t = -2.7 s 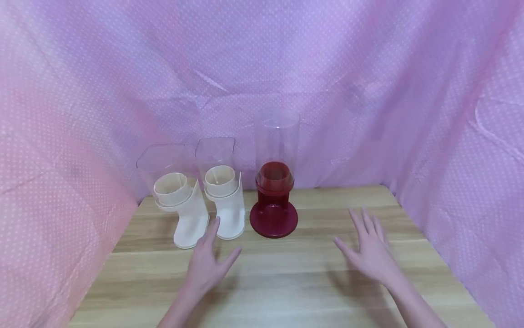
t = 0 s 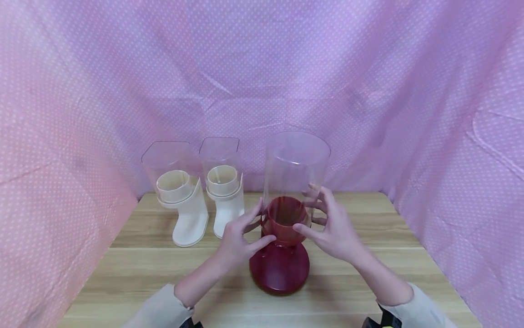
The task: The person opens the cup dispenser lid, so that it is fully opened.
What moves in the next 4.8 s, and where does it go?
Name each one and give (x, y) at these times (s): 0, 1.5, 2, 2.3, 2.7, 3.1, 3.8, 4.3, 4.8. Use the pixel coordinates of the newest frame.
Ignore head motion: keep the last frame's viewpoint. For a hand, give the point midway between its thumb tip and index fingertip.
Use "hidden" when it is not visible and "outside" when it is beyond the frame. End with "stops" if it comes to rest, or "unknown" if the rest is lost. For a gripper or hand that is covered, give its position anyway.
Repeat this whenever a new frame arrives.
dark red cup dispenser base: (282, 249) (282, 261) (282, 261) (283, 260) (282, 259) stops
clear cylindrical dispenser lid: (292, 188) (291, 201) (291, 201) stops
left hand: (267, 220) (275, 239) stops
right hand: (299, 207) (298, 215) (300, 219) (297, 217) (300, 217) (294, 215) (294, 213) (300, 213) (293, 209)

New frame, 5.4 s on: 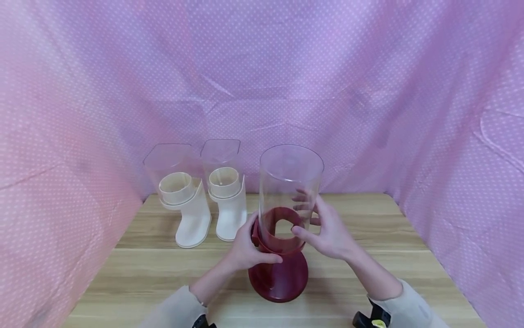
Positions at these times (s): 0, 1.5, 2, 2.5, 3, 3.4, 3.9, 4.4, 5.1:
dark red cup dispenser base: (279, 256) (279, 256) (279, 254) (273, 250) (270, 246) stops
clear cylindrical dispenser lid: (288, 198) (288, 195) (289, 195) (284, 189) (317, 147) (352, 141) (352, 174) (342, 192) (334, 198)
left hand: (276, 237) (278, 238) (277, 236) (272, 233) (267, 228) stops
right hand: (292, 209) (290, 171) (291, 172) (286, 165) (333, 118) (367, 118) (365, 151) (355, 168) (345, 181)

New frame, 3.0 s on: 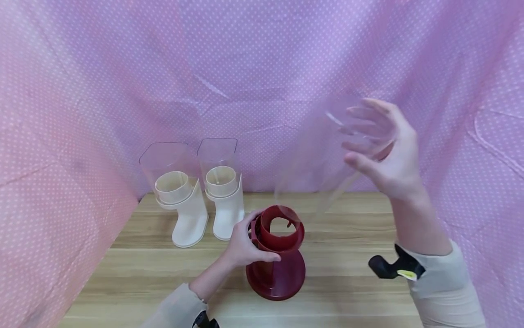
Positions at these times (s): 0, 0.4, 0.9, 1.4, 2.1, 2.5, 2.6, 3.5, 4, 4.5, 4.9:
dark red cup dispenser base: (278, 254) (278, 255) (278, 255) (280, 255) (279, 254) (275, 251) (275, 251) (274, 246) (274, 246) (274, 240) (273, 238)
clear cylindrical dispenser lid: (332, 157) (360, 146) (355, 176) (343, 193) (335, 199) stops
left hand: (274, 236) (274, 235) (274, 236) (276, 237) (275, 235) (270, 219) (273, 216) (282, 217) (281, 215) (281, 209) (279, 208)
right hand: (349, 127) (376, 123) (367, 153) (355, 169) (345, 181) (346, 172) (345, 173) (343, 176) unknown

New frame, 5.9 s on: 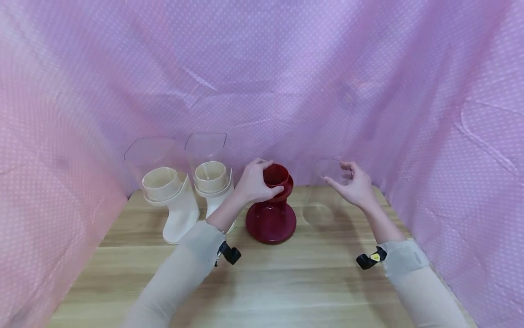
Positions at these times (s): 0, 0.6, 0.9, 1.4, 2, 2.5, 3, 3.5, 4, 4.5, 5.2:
cream cup dispenser base: (215, 195) (215, 195) (215, 195) (215, 195) (215, 195) (216, 202) (223, 211) (242, 225) (269, 240) (279, 254) (281, 264)
clear squarish dispenser lid: (208, 160) (208, 160) (208, 160) (208, 160) (208, 160) (211, 160) (217, 163) (241, 170) (272, 185) (286, 203) (287, 216)
left hand: (276, 174) (275, 172) (275, 169) (220, 140) (195, 143) (198, 148) (203, 149) (223, 160) (254, 181) (268, 201) (270, 215)
right hand: (334, 171) (332, 172) (333, 168) (300, 152) (238, 156) (221, 161) (229, 162) (256, 172) (289, 192) (303, 212) (305, 225)

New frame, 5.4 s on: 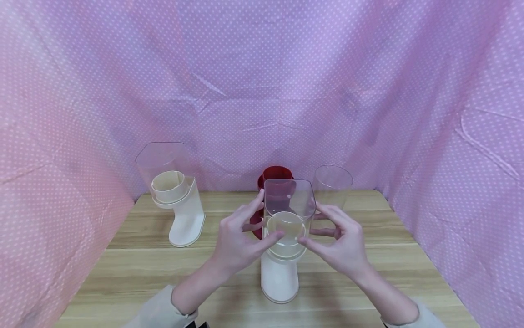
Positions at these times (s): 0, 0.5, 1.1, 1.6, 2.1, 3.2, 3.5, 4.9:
clear squarish dispenser lid: (288, 214) (287, 213) (285, 212) (284, 212) (281, 210) (281, 210) (281, 209) (275, 206)
left hand: (272, 214) (262, 206) (264, 207) (265, 218) (264, 221) (265, 226) (266, 228) (269, 235)
right hand: (306, 224) (312, 212) (308, 201) (307, 207) (303, 205) (303, 210) (301, 208) (260, 198)

